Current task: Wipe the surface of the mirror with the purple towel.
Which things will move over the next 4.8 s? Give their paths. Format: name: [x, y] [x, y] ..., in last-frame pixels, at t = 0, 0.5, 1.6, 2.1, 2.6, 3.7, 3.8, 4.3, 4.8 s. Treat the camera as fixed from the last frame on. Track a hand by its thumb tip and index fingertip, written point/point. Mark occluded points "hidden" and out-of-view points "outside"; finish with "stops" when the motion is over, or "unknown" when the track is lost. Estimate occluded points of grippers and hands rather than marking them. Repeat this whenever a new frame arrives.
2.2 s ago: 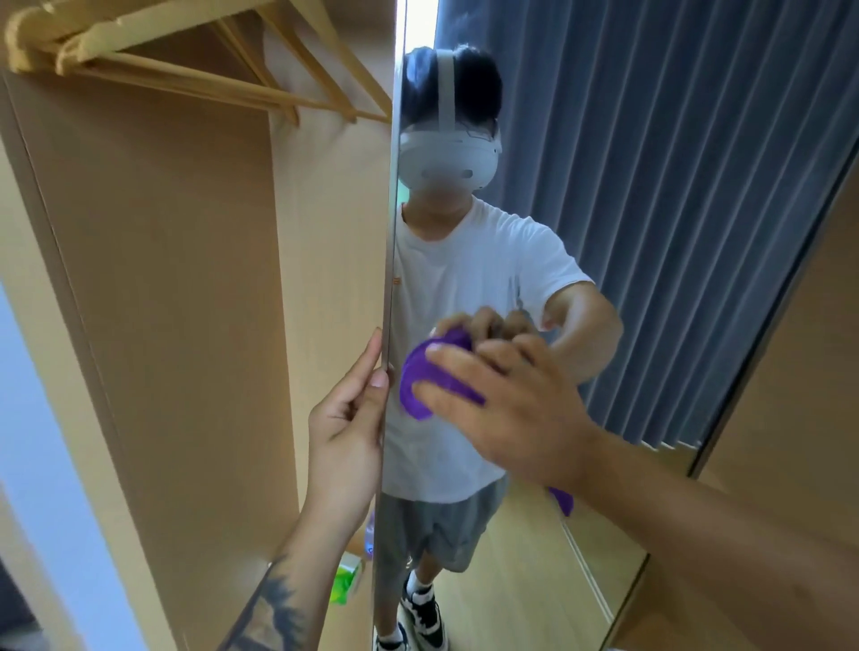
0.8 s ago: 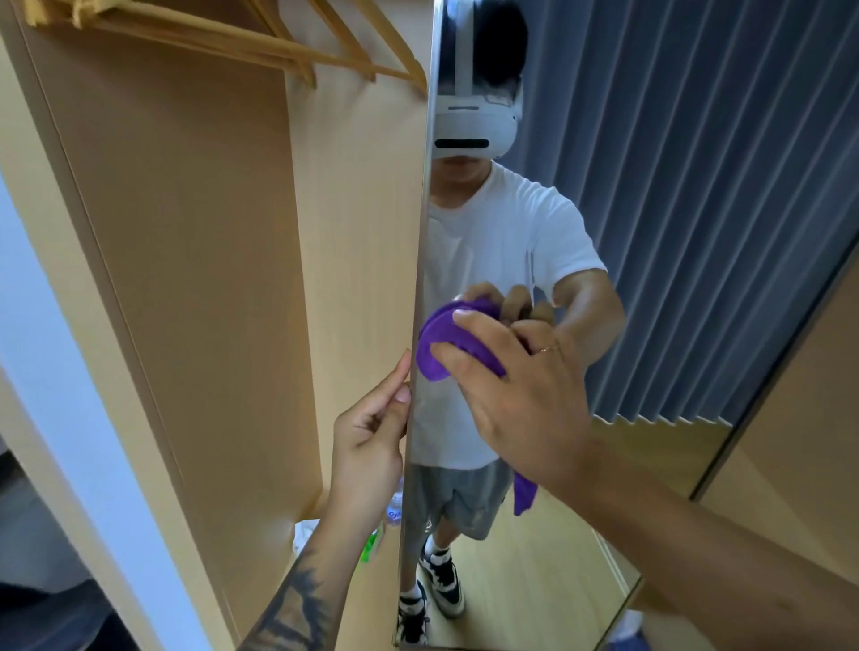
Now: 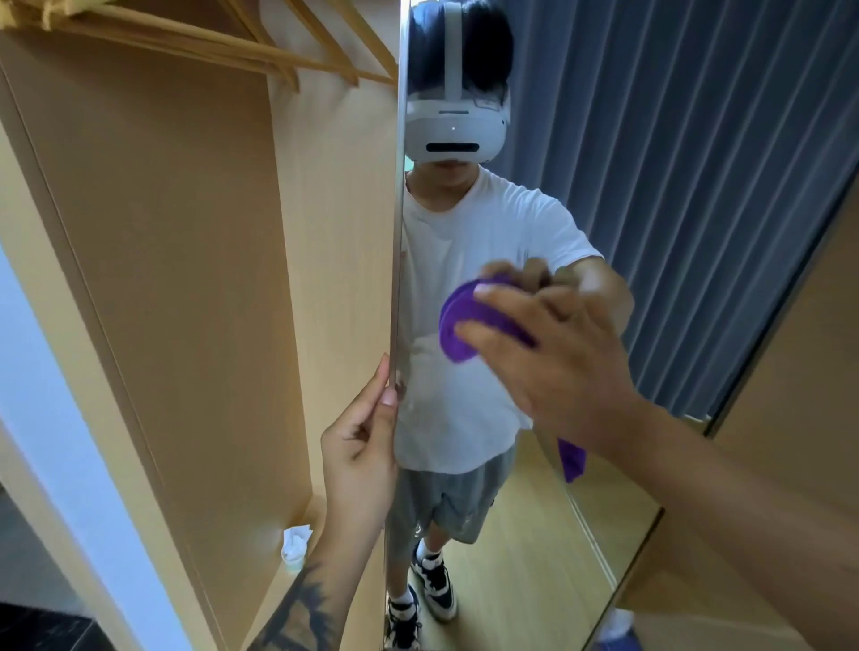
purple towel: [483, 319] [525, 329] hidden [614, 384] [657, 374] [656, 441] [667, 428] [567, 446] [556, 443]
right hand: [484, 336]/[469, 314] [524, 339]/[506, 326] unknown

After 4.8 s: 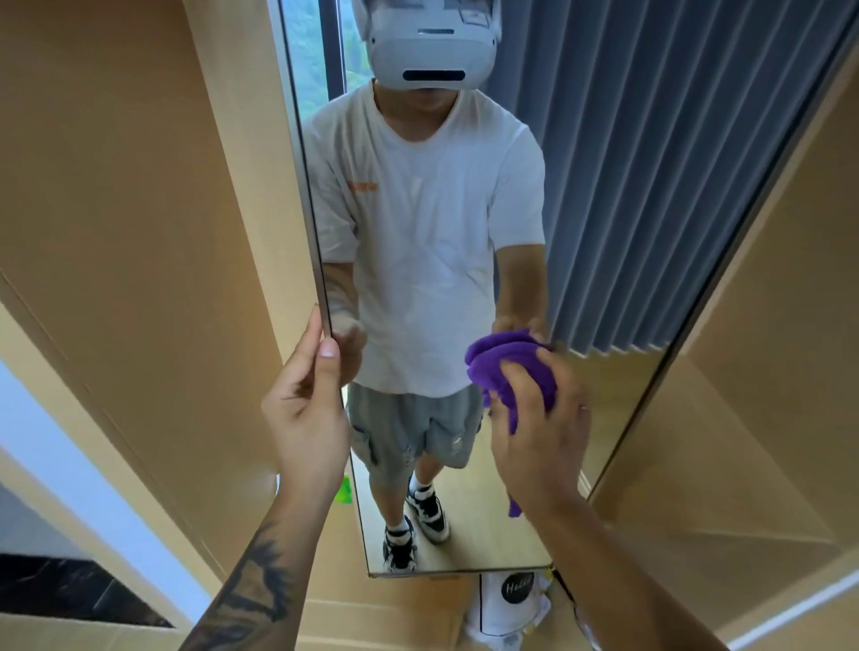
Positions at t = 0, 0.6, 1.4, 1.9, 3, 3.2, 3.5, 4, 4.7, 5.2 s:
purple towel: [511, 373] [496, 383] [421, 364] [421, 400] [405, 449] [405, 414] [410, 421] [468, 408] [497, 429] [535, 434]
left hand: [328, 346]/[308, 309] [331, 351]/[298, 315] [340, 351]/[327, 326] [346, 354]/[346, 338] [342, 416]/[341, 386] [347, 421]/[344, 389] [350, 412]/[345, 380] [347, 414]/[342, 391] [351, 413]/[343, 413] [353, 415]/[341, 394]
right hand: [496, 391]/[508, 358] [497, 398]/[484, 373] [414, 377]/[394, 366] [403, 409]/[391, 389] [377, 451]/[362, 430] [358, 412]/[340, 384] [361, 414]/[348, 386] [436, 394]/[430, 363] [464, 418]/[460, 381] [509, 415]/[509, 383]

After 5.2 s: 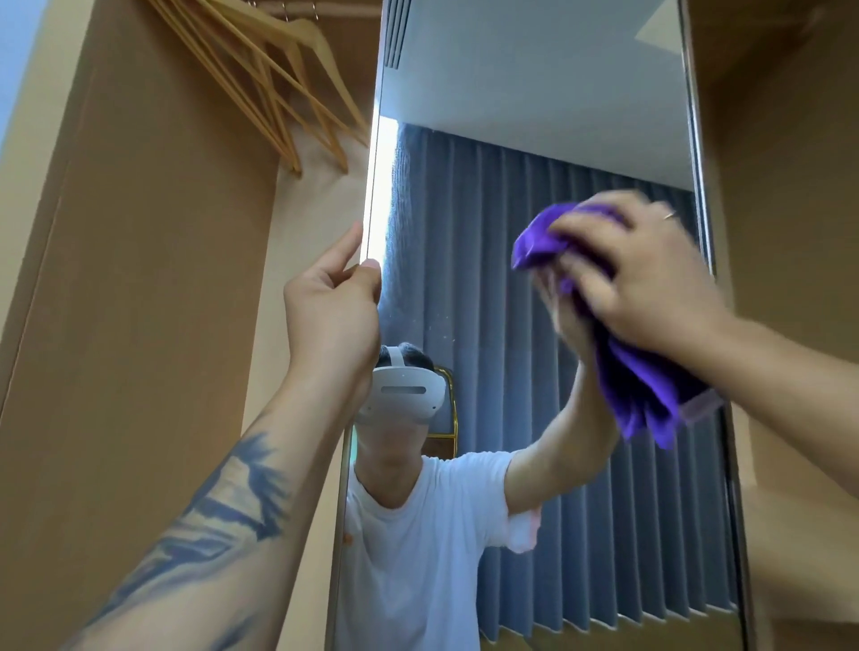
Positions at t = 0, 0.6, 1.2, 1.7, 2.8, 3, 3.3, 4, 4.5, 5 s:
purple towel: [600, 302] [643, 299] [630, 325] [606, 337] [467, 385] [445, 376] [443, 389] [459, 354] [436, 368] [449, 328]
left hand: [374, 273]/[368, 229] [377, 273]/[384, 231] [374, 273]/[361, 231] [372, 272]/[358, 231] [362, 291]/[360, 252] [359, 300]/[359, 261] [359, 304]/[361, 267] [358, 319]/[357, 285] [364, 334]/[362, 289] [367, 338]/[365, 294]
right hand: [562, 253]/[552, 222] [640, 224]/[647, 196] [624, 252]/[631, 225] [606, 265]/[614, 236] [441, 394]/[428, 356] [422, 379]/[401, 355] [398, 390]/[385, 371] [418, 328]/[409, 303] [384, 354]/[379, 329] [410, 310]/[406, 290]

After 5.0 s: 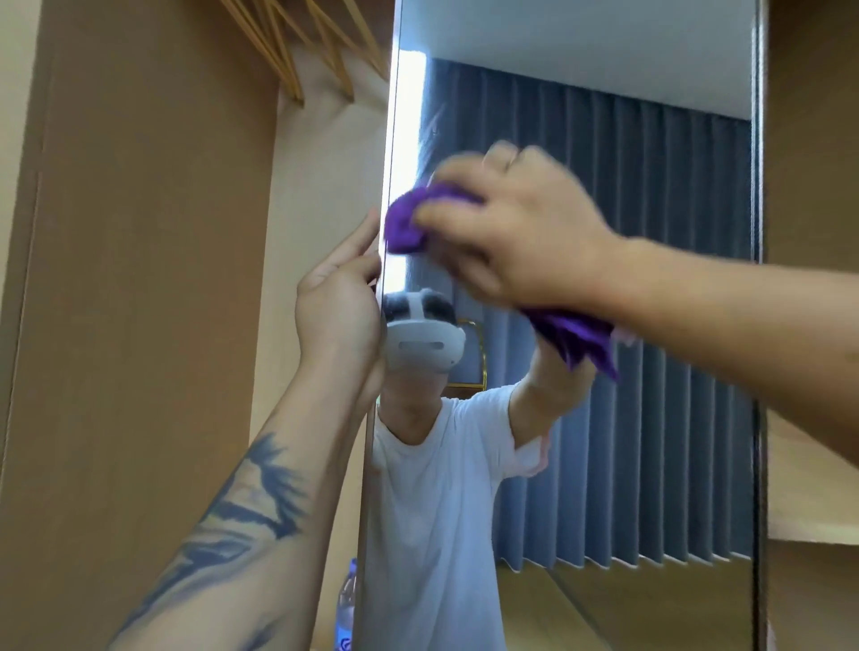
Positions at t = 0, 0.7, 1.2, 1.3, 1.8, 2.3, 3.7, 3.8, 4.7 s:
purple towel: [476, 255] [536, 141] [606, 205] [688, 215] [540, 247] [602, 279] [634, 359] [581, 363] [695, 396]
left hand: [390, 265]/[387, 218] [390, 259]/[388, 218] [389, 258]/[385, 221] [388, 257]/[384, 217] [385, 260]/[382, 214] [384, 265]/[387, 218] [373, 326]/[375, 279] [374, 336]/[377, 287] [370, 362]/[375, 310]
right hand: [436, 234]/[431, 213] [540, 42]/[549, 36] [579, 145]/[577, 129] [684, 136]/[686, 119] [535, 164]/[533, 154] [574, 235]/[569, 211] [654, 287]/[654, 267] [585, 289]/[585, 265] [721, 329]/[725, 303]

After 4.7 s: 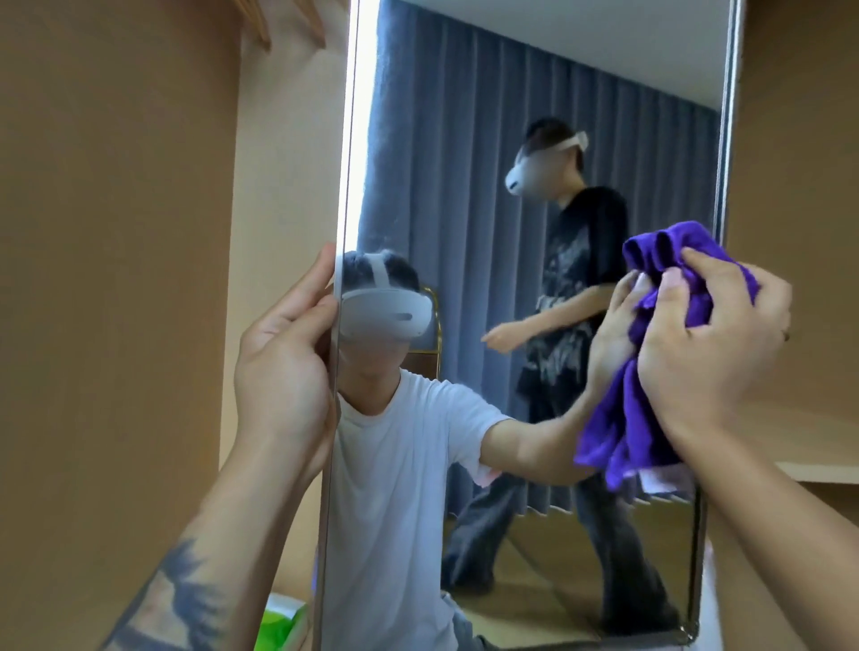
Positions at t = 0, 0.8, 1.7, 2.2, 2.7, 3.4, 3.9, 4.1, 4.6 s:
purple towel: [654, 342] [516, 342] [402, 389] [428, 326] [406, 378] [477, 368] [512, 352] [500, 404] [526, 449]
left hand: [333, 305]/[338, 251] [334, 307]/[336, 254] [325, 387]/[337, 334] [333, 389]/[333, 335] [333, 394]/[335, 340] [340, 391]/[332, 345] [341, 393]/[321, 341] [342, 397]/[321, 342] [343, 398]/[329, 349]
right hand: [682, 276]/[687, 251] [499, 325]/[489, 294] [393, 395]/[368, 373] [398, 325]/[394, 313] [375, 368]/[380, 374] [452, 353]/[448, 356] [485, 341]/[480, 331] [488, 389]/[476, 382] [513, 436]/[497, 427]

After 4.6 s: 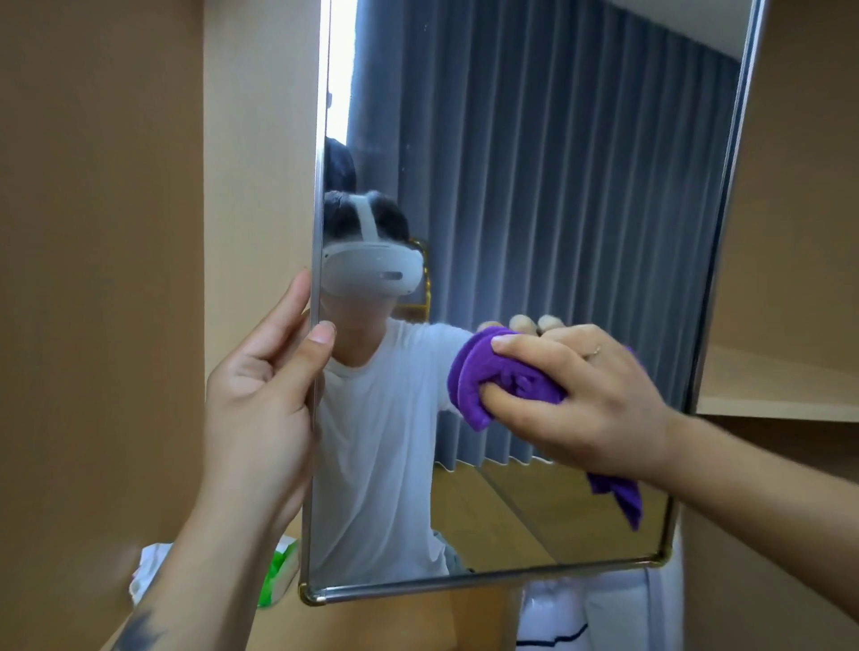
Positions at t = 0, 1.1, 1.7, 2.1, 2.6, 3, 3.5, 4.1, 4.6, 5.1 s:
purple towel: [517, 385] [615, 337] [626, 412] [642, 438] [573, 465] [540, 453] [459, 425] [408, 376] [376, 536] [404, 561]
left hand: [327, 329]/[310, 275] [342, 351]/[298, 272] [342, 355]/[302, 276] [346, 355]/[303, 275] [332, 353]/[299, 275] [328, 355]/[305, 280] [314, 357]/[305, 298] [303, 441]/[308, 378] [295, 467]/[303, 418] [313, 475]/[306, 417]
right hand: [504, 373]/[488, 363] [607, 296]/[615, 269] [625, 376]/[632, 349] [634, 396]/[649, 366] [546, 470]/[553, 434] [525, 452]/[526, 424] [451, 416]/[435, 411] [385, 373]/[375, 357] [358, 551]/[330, 548] [391, 577]/[362, 584]

